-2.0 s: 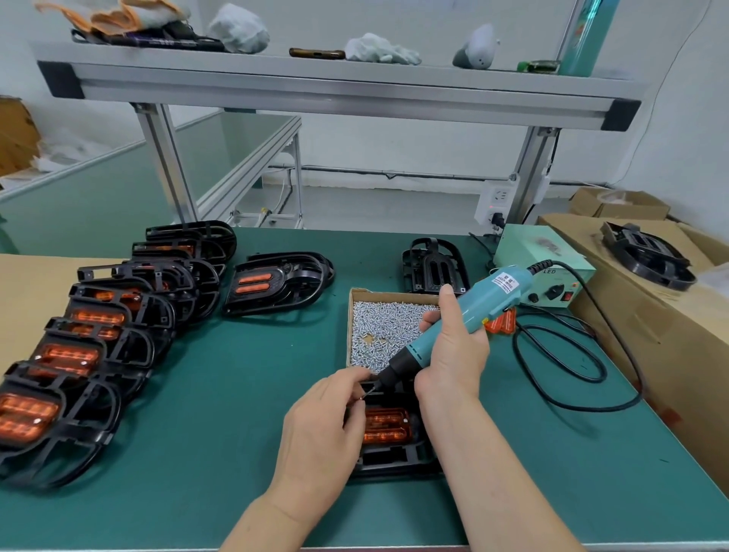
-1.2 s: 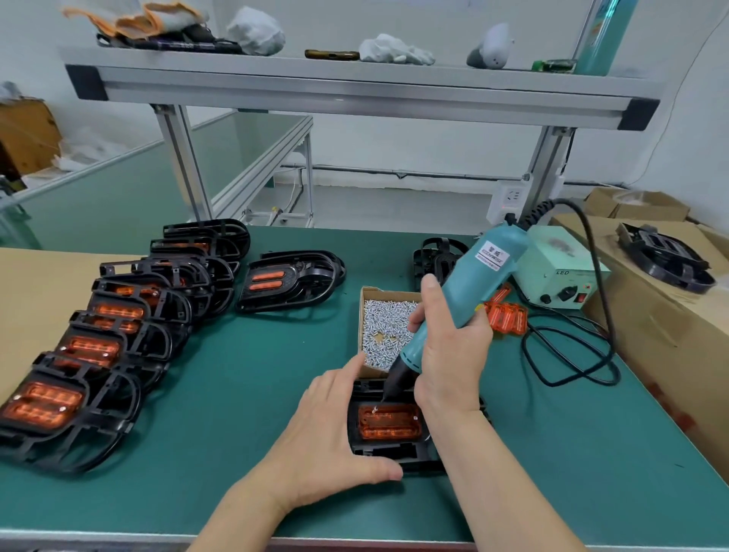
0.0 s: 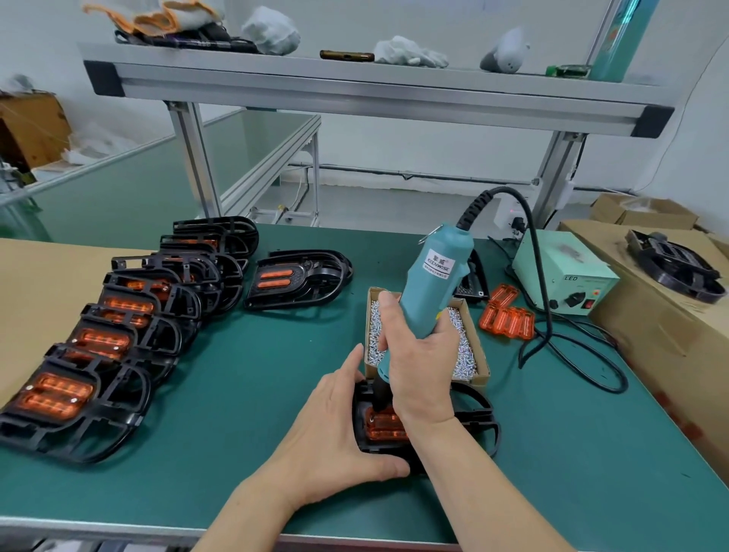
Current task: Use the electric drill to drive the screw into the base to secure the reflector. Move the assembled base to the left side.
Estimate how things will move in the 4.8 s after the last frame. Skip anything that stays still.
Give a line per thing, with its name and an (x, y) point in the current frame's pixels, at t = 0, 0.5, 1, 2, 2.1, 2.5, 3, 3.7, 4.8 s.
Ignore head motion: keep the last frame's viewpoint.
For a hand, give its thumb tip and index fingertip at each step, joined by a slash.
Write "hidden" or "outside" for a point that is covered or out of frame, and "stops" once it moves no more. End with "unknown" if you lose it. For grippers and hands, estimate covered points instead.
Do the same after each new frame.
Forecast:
teal electric screwdriver: (421, 302) (480, 293) (469, 309) (515, 338) stops
black base with orange reflector: (408, 430) (412, 428) (416, 427) (418, 425) (418, 424) (411, 420) (394, 365) (286, 291) (291, 303)
black plastic base: (472, 273) (472, 273) (472, 273) (472, 273) (472, 273) (472, 273) (472, 273) (472, 273) (441, 261)
left hand: (407, 471)/(361, 341) (406, 471)/(361, 341) (408, 471)/(367, 341) (401, 459)/(360, 342) (399, 456)/(358, 342) (392, 437)/(346, 338) (317, 361)/(301, 325) (320, 338)/(296, 304) (328, 355)/(331, 340)
right hand: (382, 294)/(391, 308) (428, 283)/(415, 303) (476, 290)/(460, 297) (451, 324)/(455, 313) (424, 355)/(431, 321) (417, 457)/(421, 426) (382, 326)/(388, 337) (302, 261)/(292, 257) (430, 276)/(455, 256)

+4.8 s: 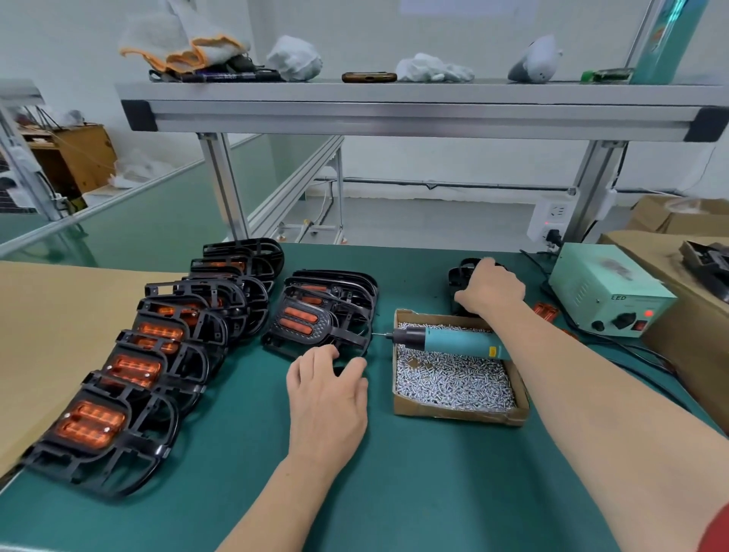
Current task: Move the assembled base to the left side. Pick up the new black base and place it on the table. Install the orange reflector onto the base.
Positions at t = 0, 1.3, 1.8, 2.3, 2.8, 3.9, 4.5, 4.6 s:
black plastic base: (473, 285) (484, 281) (477, 366) (471, 451) (466, 469) stops
orange reflector: hidden hidden hidden (577, 351) (577, 351) (552, 329) (552, 305) (550, 298)
left hand: (355, 382)/(357, 367) (426, 374)/(397, 334) (476, 459)/(417, 340) (434, 512)/(424, 379) (419, 519)/(432, 396) (377, 385)/(383, 384) (379, 388)/(380, 380) (383, 390)/(379, 381)
right hand: (460, 295)/(487, 274) (461, 325)/(490, 308) (471, 422)/(466, 379) (530, 406)/(532, 388) (526, 437)/(515, 420) (558, 330)/(569, 333) (584, 291)/(572, 287) (581, 291)/(573, 285)

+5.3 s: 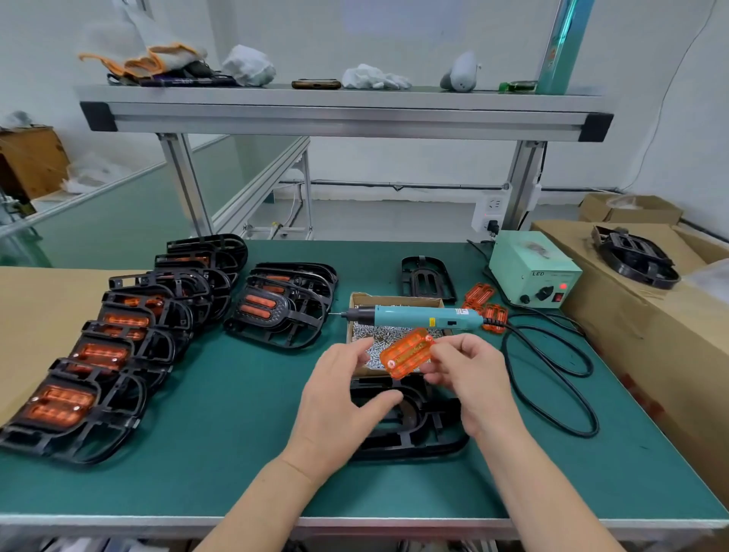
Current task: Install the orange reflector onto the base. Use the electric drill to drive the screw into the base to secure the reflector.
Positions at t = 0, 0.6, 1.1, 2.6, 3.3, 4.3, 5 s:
teal electric screwdriver: (415, 318) (415, 318) (415, 318) (415, 318) (415, 318) (423, 305) (477, 312)
orange reflector: (408, 354) (392, 372) (388, 379) (374, 410) (384, 419) (382, 411) (389, 408)
left hand: (397, 393)/(377, 339) (384, 399)/(384, 364) (371, 401)/(375, 362) (323, 402)/(342, 389) (373, 419)/(382, 410) (382, 427)/(386, 419) (383, 344)/(390, 336)
right hand: (432, 350)/(430, 348) (419, 369)/(419, 364) (414, 375)/(417, 376) (393, 399)/(390, 400) (396, 404)/(391, 407) (407, 282)/(402, 297) (476, 278)/(458, 298)

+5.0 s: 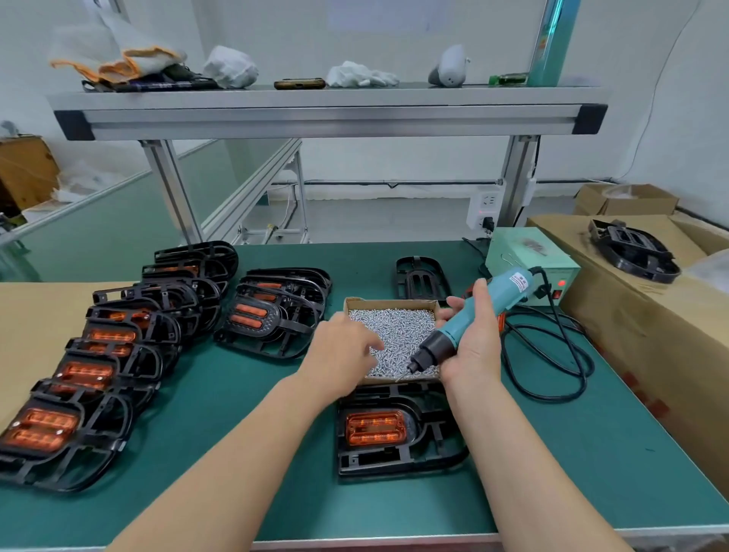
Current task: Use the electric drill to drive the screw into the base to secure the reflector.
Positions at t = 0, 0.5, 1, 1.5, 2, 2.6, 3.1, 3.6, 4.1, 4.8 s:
teal electric screwdriver: (473, 318) (481, 318) (474, 328) (469, 334) (469, 335) (477, 329) (490, 318) (493, 311) (493, 306) (502, 306)
small silver screw: hidden hidden hidden hidden hidden (384, 363) (391, 385) (388, 384) (391, 384) (395, 399)
left hand: (378, 350)/(386, 341) (380, 355)/(388, 356) (376, 354)/(385, 358) (382, 351)/(379, 358) (387, 351)/(387, 355) (385, 355)/(385, 353) (387, 392)/(389, 383) (387, 392)/(387, 383) (389, 397)/(387, 387) (388, 405)/(402, 378)
right hand: (472, 279)/(455, 300) (467, 286)/(468, 294) (458, 296)/(457, 303) (457, 300)/(455, 310) (457, 300)/(455, 311) (463, 294)/(461, 303) (468, 286)/(473, 293) (465, 281)/(475, 289) (463, 279)/(473, 289) (475, 278)/(477, 280)

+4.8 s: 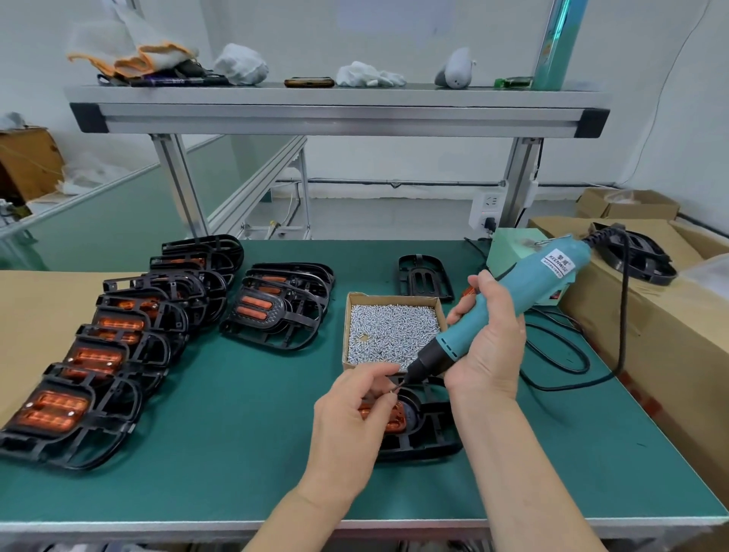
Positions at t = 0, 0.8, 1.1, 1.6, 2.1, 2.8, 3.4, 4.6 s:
teal electric screwdriver: (501, 302) (480, 307) (474, 307) (461, 308) (449, 303) (492, 308) (494, 348) (496, 350)
small silver screw: (395, 389) (402, 412) (400, 415) hidden hidden hidden hidden hidden
left hand: (388, 396)/(403, 369) (385, 421)/(394, 424) (385, 421)/(395, 423) (385, 418)/(393, 428) (386, 417)/(392, 428) (385, 416)/(391, 428) (386, 400)/(393, 405) (395, 343)/(398, 338)
right hand: (475, 274)/(477, 277) (440, 291)/(448, 307) (437, 293)/(443, 306) (420, 295)/(427, 307) (409, 298)/(416, 315) (466, 275)/(464, 294) (511, 312)/(487, 326) (510, 312)/(487, 325)

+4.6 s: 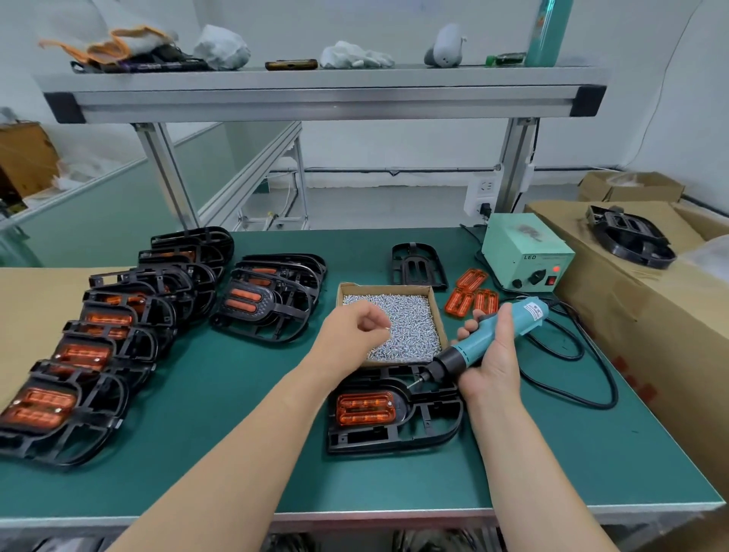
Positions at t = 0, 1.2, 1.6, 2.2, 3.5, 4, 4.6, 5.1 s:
teal electric screwdriver: (487, 338) (479, 289) (479, 292) (475, 308) (390, 291) (387, 294) (373, 295) (383, 299)
black plastic base: (394, 409) (394, 409) (394, 409) (394, 409) (381, 413) stops
small silver screw: (387, 328) (372, 371) (371, 372) (366, 379) hidden hidden hidden hidden
left hand: (384, 333)/(388, 328) (373, 383)/(369, 373) (371, 385)/(366, 373) (361, 387)/(364, 342) (372, 453)/(335, 352) (370, 451)/(327, 349) (372, 446)/(324, 347) (372, 446)/(345, 369)
right hand: (502, 299)/(479, 313) (469, 248)/(460, 265) (469, 251)/(459, 268) (468, 265)/(463, 281) (355, 272)/(359, 282) (350, 284)/(360, 303) (332, 293)/(340, 311) (348, 281)/(355, 303)

